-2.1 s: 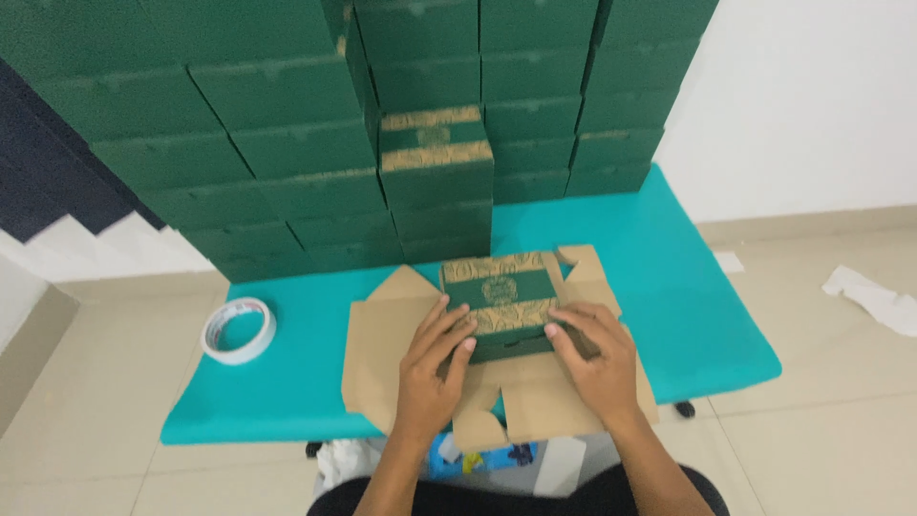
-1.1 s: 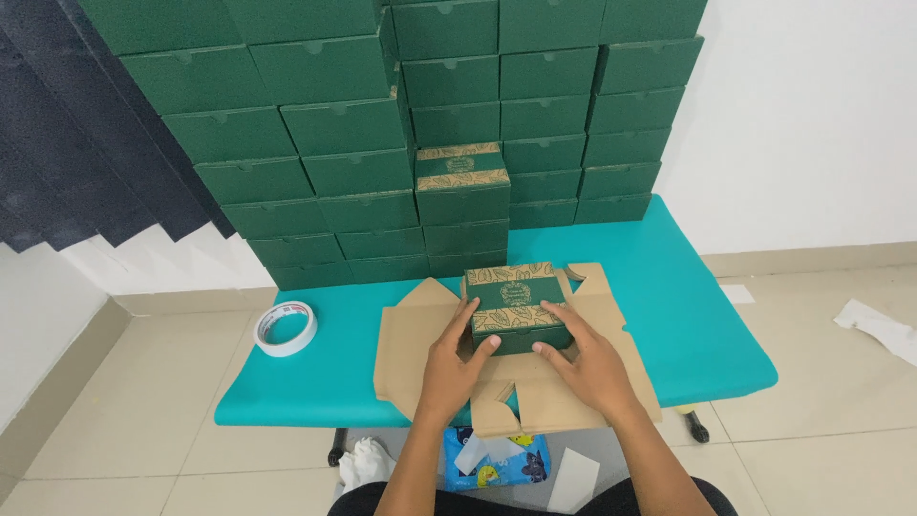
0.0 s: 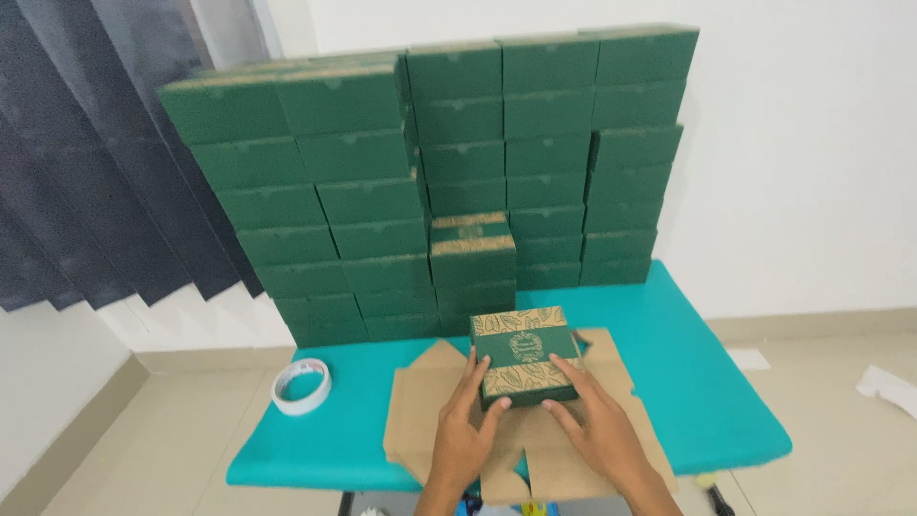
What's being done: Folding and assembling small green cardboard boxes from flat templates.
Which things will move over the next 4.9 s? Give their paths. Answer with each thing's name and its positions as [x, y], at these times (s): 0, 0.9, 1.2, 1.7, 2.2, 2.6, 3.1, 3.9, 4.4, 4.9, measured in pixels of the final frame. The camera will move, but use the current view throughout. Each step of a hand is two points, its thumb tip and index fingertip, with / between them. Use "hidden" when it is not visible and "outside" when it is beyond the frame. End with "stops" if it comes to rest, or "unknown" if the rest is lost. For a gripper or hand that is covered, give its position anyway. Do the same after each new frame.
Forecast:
green cardboard box with gold pattern: [526, 357] [475, 221] stops
green and brown folding cardboard box: [523, 420] [520, 405] [521, 417] [516, 410] [519, 400] [527, 393] [533, 388] [538, 385] stops
left hand: [503, 404]/[487, 360] [458, 391]/[444, 359] [515, 510]/[501, 420] [514, 479]/[508, 462] [492, 439]/[491, 436] [519, 421]/[517, 417] [536, 419]/[536, 418] [535, 407]/[537, 417] [539, 407]/[540, 415] [558, 407]/[562, 415]
right hand: [551, 408]/[555, 357] [548, 329]/[557, 301] outside/[541, 441] [561, 445]/[561, 452] [580, 415]/[575, 409] [555, 419]/[551, 420] [557, 409]/[554, 418] outside/[627, 457] [639, 430]/[633, 430] [601, 395]/[597, 392]

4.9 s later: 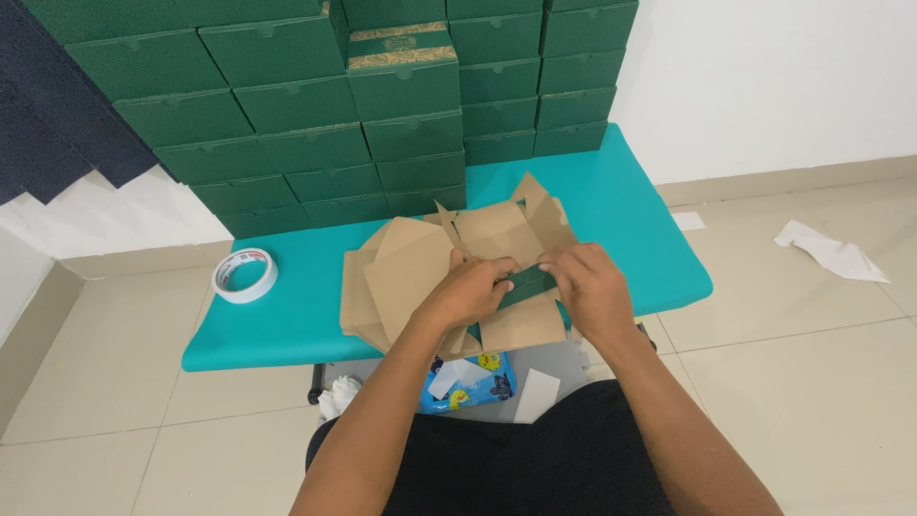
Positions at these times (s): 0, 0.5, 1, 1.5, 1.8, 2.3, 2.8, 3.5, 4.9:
green and brown folding cardboard box: [484, 258] [479, 251] [480, 256] [479, 266] [523, 305] [511, 254] [502, 262] [487, 254] [496, 253]
left hand: [506, 281]/[510, 288] [507, 284]/[509, 290] [501, 307]/[508, 282] [438, 297]/[447, 299] [482, 351]/[487, 354] [467, 333]/[488, 280] [420, 298]/[432, 299] [412, 281]/[417, 284] [455, 290]/[463, 305]
right hand: [548, 264]/[543, 262] [541, 271]/[532, 267] [538, 290]/[530, 285] [580, 307]/[564, 284] [618, 345]/[618, 338] [490, 303]/[499, 304] [498, 342]/[492, 322] [494, 279]/[488, 282] [523, 266]/[519, 263]

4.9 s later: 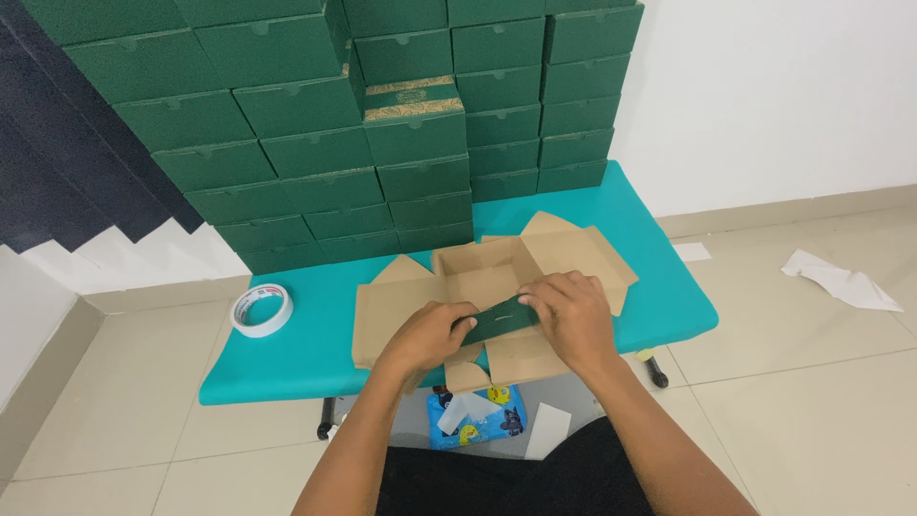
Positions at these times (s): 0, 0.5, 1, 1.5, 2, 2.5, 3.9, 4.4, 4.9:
green and brown folding cardboard box: [502, 284] [502, 283] [501, 285] [506, 292] [509, 287] [509, 288] [514, 304] [514, 302] [487, 225]
left hand: [462, 320]/[470, 334] [471, 324]/[473, 330] [474, 323]/[479, 323] [459, 251]/[447, 255] [463, 271]/[459, 264] [448, 222]/[449, 213] [483, 332]/[463, 292] [484, 349]/[482, 309] [454, 286]/[436, 246]
right hand: [527, 296]/[524, 293] [514, 305]/[511, 309] [499, 332]/[498, 313] [543, 332]/[538, 324] [554, 297]/[584, 270] [579, 241]/[582, 225] [554, 320]/[557, 287] [551, 350]/[552, 309] [535, 287]/[546, 243]

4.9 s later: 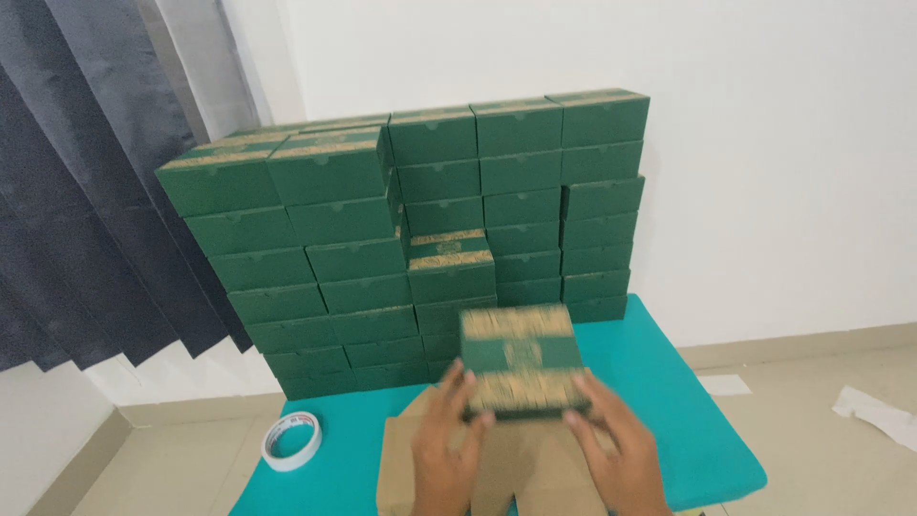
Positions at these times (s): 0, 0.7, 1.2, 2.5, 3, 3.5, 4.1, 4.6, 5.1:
green and brown folding cardboard box: [521, 361] [443, 227] [451, 241] stops
green and brown folding cardboard box: [519, 459] [519, 459] [503, 442] [508, 455] [512, 454] [515, 460] [509, 461] [527, 451] [529, 446]
left hand: [489, 421]/[473, 380] [422, 258]/[388, 234] [460, 452]/[430, 409] [468, 441]/[440, 420] [466, 438]/[440, 417] outside [482, 502]/[488, 492] [517, 453]/[519, 449] [518, 465]/[514, 459]
right hand: [570, 426]/[579, 380] [477, 251]/[490, 215] [529, 452]/[537, 419] [529, 441]/[531, 417] outside/[533, 493] outside/[538, 497] [584, 451]/[575, 458] [582, 451]/[572, 455] [577, 453]/[566, 459]

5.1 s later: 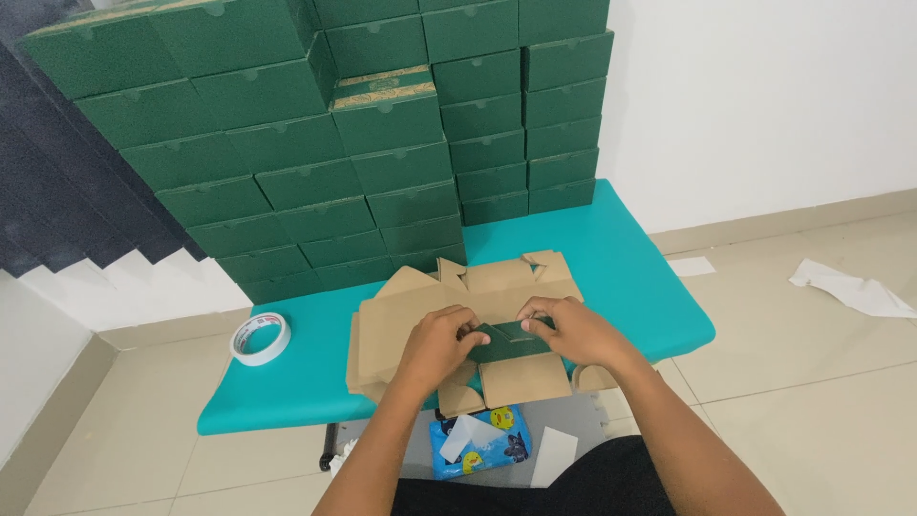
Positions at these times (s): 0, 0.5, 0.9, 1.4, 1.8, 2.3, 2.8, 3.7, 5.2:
left hand: [478, 338]/[474, 334] [463, 352]/[454, 354] [467, 320]/[462, 323] [479, 315]/[472, 318] [496, 332]/[488, 326] [481, 335]/[491, 334] [490, 339]/[495, 336] [490, 358]/[492, 365] [445, 348]/[437, 341]
right hand: [533, 321]/[523, 329] [535, 314]/[530, 321] [519, 311]/[509, 314] [517, 318]/[508, 324] [511, 319]/[502, 324] [595, 353]/[578, 348] [542, 319]/[541, 319] [558, 315]/[539, 294] [491, 337]/[493, 341]

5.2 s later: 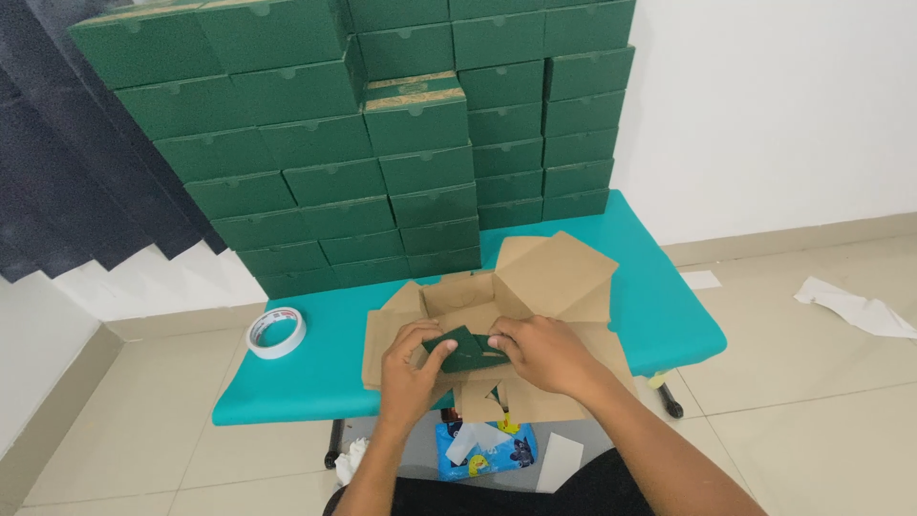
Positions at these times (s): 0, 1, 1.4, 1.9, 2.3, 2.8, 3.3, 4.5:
green and brown folding cardboard box: [494, 308] [494, 310] [494, 305] [489, 307] [505, 310] [541, 285] [531, 318] [526, 321]
left hand: [453, 348]/[444, 341] [466, 347]/[470, 354] [466, 355]/[469, 351] [471, 352]/[476, 340] [434, 296]/[420, 279] [511, 232]/[468, 217] [476, 307]/[474, 287] [486, 319]/[481, 307]
right hand: [499, 338]/[501, 343] [532, 347]/[537, 357] [521, 327]/[520, 322] [498, 336]/[489, 332] [559, 329]/[546, 332] [603, 255]/[602, 240] [580, 299]/[567, 272] [576, 322]/[564, 287]

